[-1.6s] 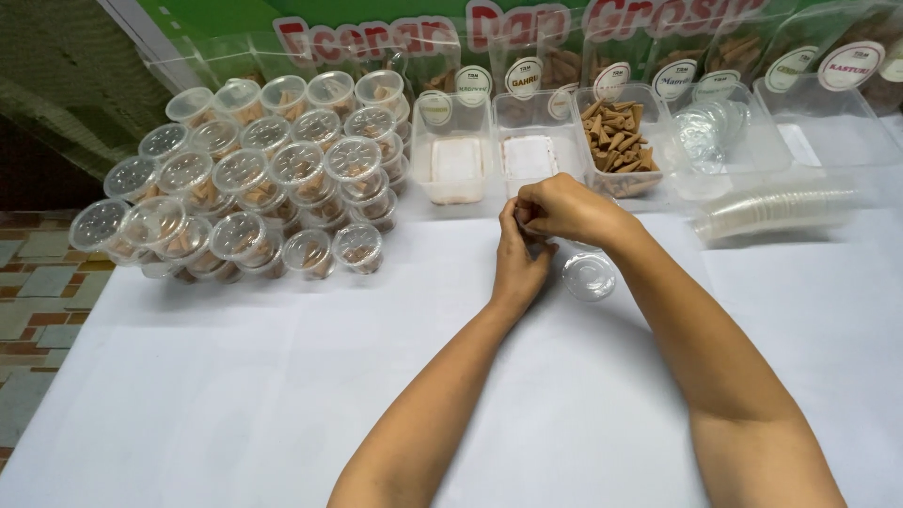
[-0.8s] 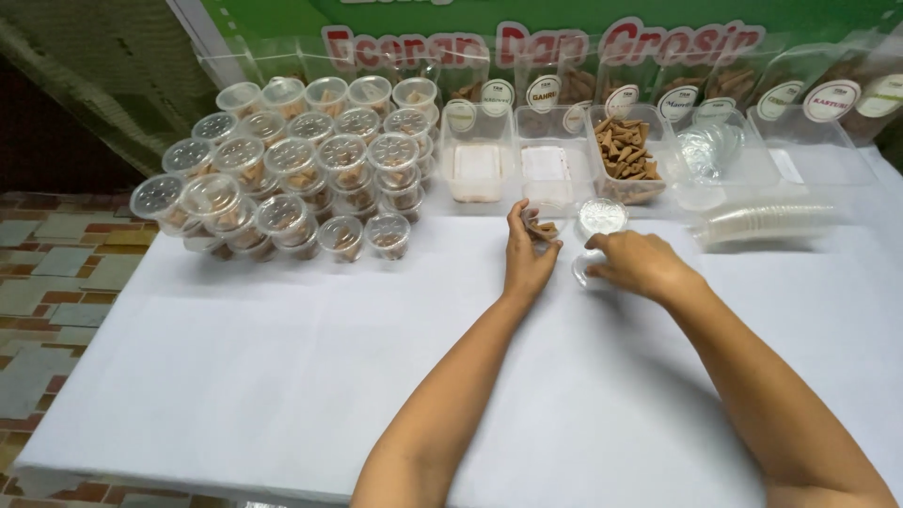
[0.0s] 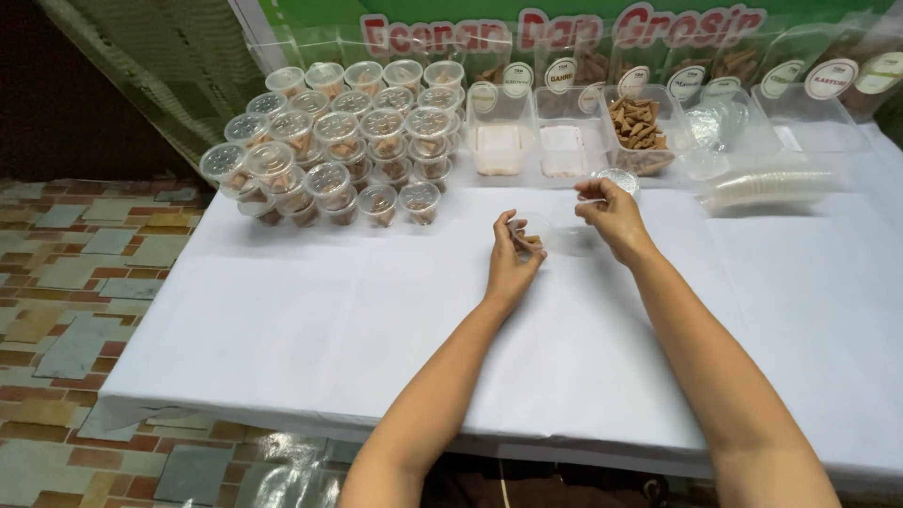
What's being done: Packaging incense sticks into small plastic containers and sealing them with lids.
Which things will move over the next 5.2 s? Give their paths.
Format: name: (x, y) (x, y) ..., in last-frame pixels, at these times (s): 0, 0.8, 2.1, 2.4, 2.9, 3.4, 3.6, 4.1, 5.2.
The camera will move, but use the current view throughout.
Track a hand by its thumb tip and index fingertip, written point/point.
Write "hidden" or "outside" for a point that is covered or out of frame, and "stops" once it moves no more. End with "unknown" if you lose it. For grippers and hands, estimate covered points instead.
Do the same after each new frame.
small clear plastic cup: (526, 240) (529, 236) (509, 230) (509, 225) (508, 227) (514, 231) (518, 235) (524, 244) (524, 246)
round clear plastic lid: (573, 233) (531, 228) (510, 223) (509, 217) (509, 221) (515, 226) (519, 232) (524, 241) (525, 243)
left hand: (545, 255)/(517, 213) (547, 254)/(525, 217) (510, 218)/(510, 208) (499, 211)/(482, 198) (490, 210)/(497, 200) (502, 219)/(500, 205) (508, 219)/(513, 202) (511, 219)/(521, 220) (514, 223)/(518, 220)
right hand: (578, 210)/(578, 188) (541, 210)/(544, 193) (525, 214)/(526, 204) (525, 214)/(524, 190) (528, 212)/(521, 193) (534, 210)/(524, 202) (526, 217)/(522, 212) (524, 220)/(526, 218) (523, 224)/(528, 222)

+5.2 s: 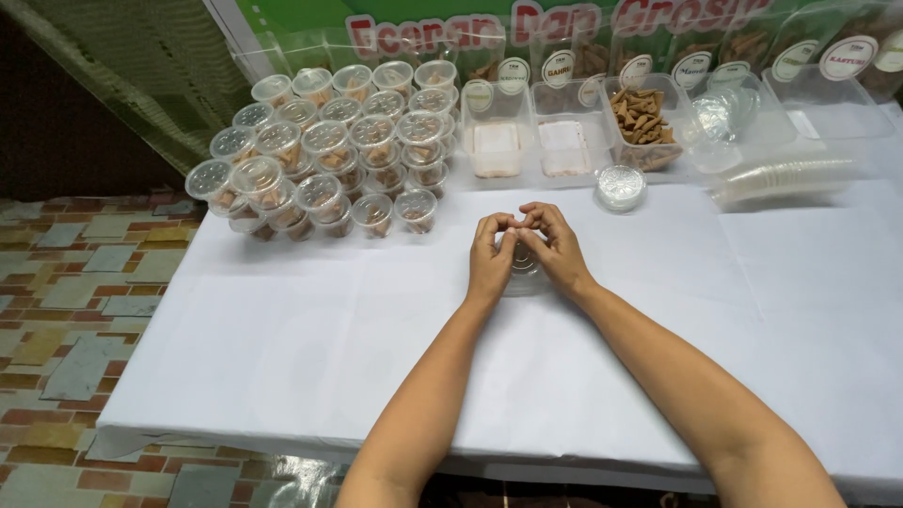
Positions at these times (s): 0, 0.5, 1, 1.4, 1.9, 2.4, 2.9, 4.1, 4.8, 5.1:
right hand: (522, 230)/(527, 228) (523, 229)/(527, 227) (525, 228)/(530, 225) (535, 219)/(537, 218) (535, 220)/(537, 218) (534, 219)/(536, 219) (533, 218)/(536, 220) (528, 225)/(530, 224) (541, 217)/(540, 217) (533, 220)/(535, 219)

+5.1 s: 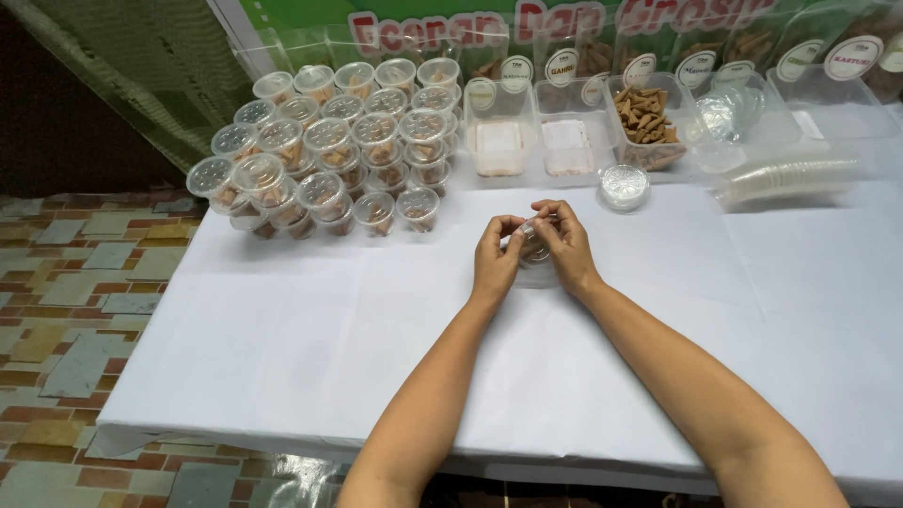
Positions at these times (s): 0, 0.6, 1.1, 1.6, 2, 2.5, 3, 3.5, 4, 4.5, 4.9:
small clear plastic cup: (533, 246) (537, 244) (539, 242) (539, 244) (537, 245) (537, 246) (535, 246) (533, 247) (523, 243) (524, 238) (513, 231)
round clear plastic lid: (533, 240) (537, 237) (539, 237) (539, 237) (537, 238) (536, 240) (535, 241) (533, 243) (523, 239) (524, 234) (513, 226)
left hand: (521, 232)/(523, 224) (523, 235)/(520, 223) (526, 236)/(522, 225) (526, 237)/(523, 225) (526, 235)/(516, 219) (521, 234)/(518, 223) (524, 235)/(518, 222) (523, 234)/(526, 227) (504, 225)/(505, 218) (505, 225)/(499, 212) (487, 215)/(486, 209)

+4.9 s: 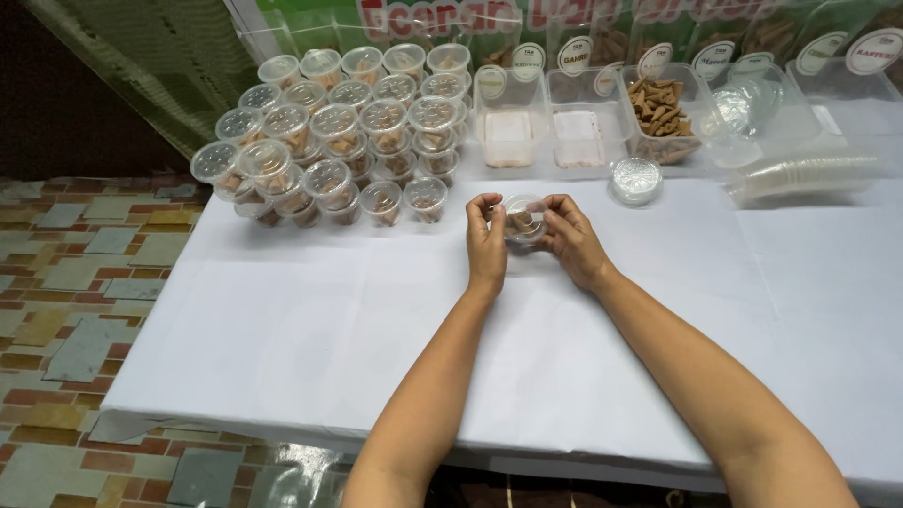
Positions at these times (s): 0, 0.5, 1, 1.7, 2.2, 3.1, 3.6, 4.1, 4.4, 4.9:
small clear plastic cup: (523, 223) (534, 209) (461, 172) (321, 166) (313, 168) stops
round clear plastic lid: (523, 217) (533, 199) (460, 162) (315, 156) (308, 160) stops
small clear plastic cup: hidden hidden hidden hidden hidden hidden (751, 192) (755, 194) (708, 202) (593, 193)
left hand: (496, 206)/(494, 199) (497, 209)/(510, 201) (458, 203)/(444, 175) (353, 214)/(307, 185) (351, 213)/(300, 190) (528, 248)/(545, 218) (720, 223)/(736, 183) (729, 215)/(741, 168) (699, 221)/(712, 169) (604, 208)/(582, 167)
right hand: (544, 209)/(540, 204) (557, 191)/(548, 195) (490, 159)/(485, 165) (353, 153)/(344, 152) (346, 153)/(334, 154) (677, 186)/(662, 180) (788, 178)/(780, 164) (789, 178)/(784, 171) (782, 173)/(776, 171) (671, 118)/(666, 114)

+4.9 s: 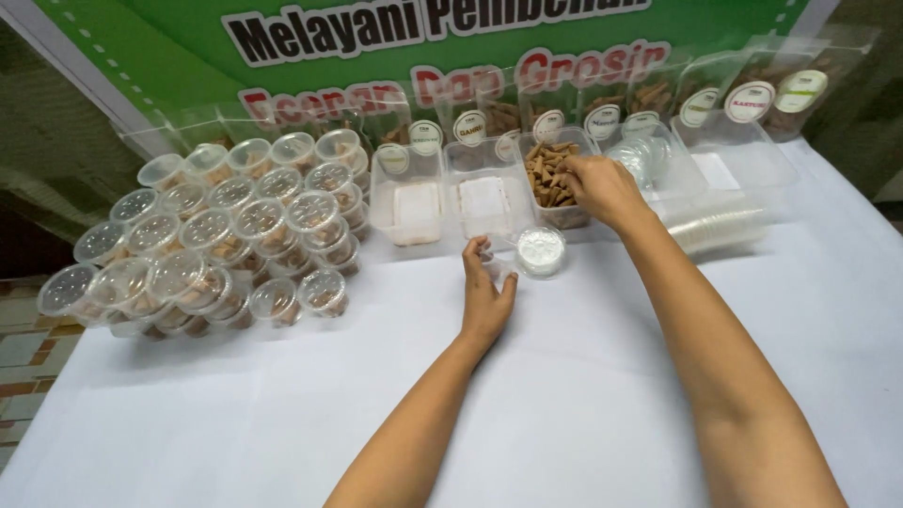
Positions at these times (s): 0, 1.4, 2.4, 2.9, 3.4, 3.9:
brown incense cone: hidden hidden hidden hidden (533, 200) (523, 256)
left hand: (512, 275)/(483, 236) (531, 277)/(502, 231) (522, 268)/(483, 231) (524, 269)/(485, 230) (524, 269)/(485, 228) (527, 273)/(496, 229)
right hand: (567, 178)/(563, 174) (518, 260)/(516, 254) (549, 176)/(551, 194) (532, 197)/(547, 214) (543, 201)/(539, 191) (527, 251)/(521, 248)

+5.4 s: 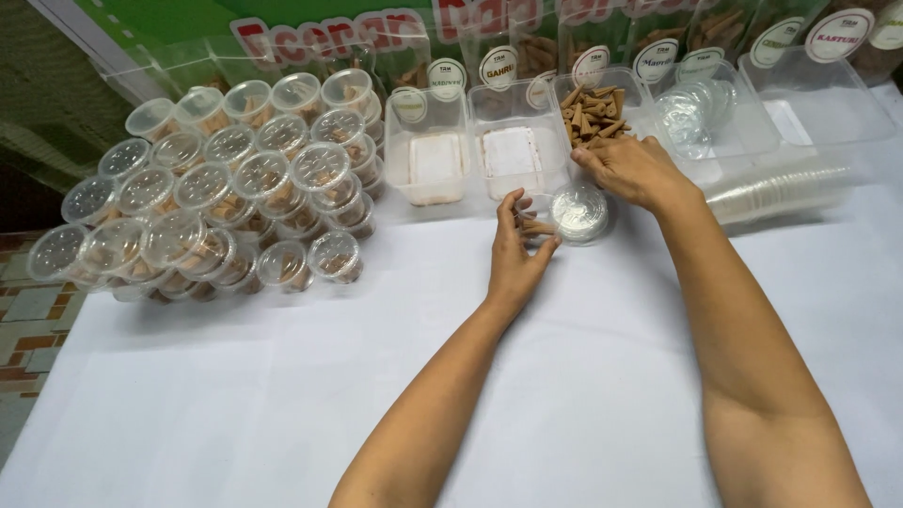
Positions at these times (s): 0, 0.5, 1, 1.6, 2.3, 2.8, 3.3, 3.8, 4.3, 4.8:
brown incense cone: hidden (583, 153) (548, 200) (542, 214) hidden hidden hidden hidden hidden hidden
brown incense cone: hidden hidden hidden hidden hidden hidden hidden (569, 143) (530, 211) (532, 211)
right hand: (571, 146)/(580, 171) (581, 148)/(584, 152) (551, 199)/(541, 188) (546, 204)/(539, 203) (593, 133)/(595, 147) (592, 136)/(599, 145) (589, 140)/(594, 153) (576, 143)/(578, 131) (537, 210)/(538, 199) (604, 180)/(611, 181)

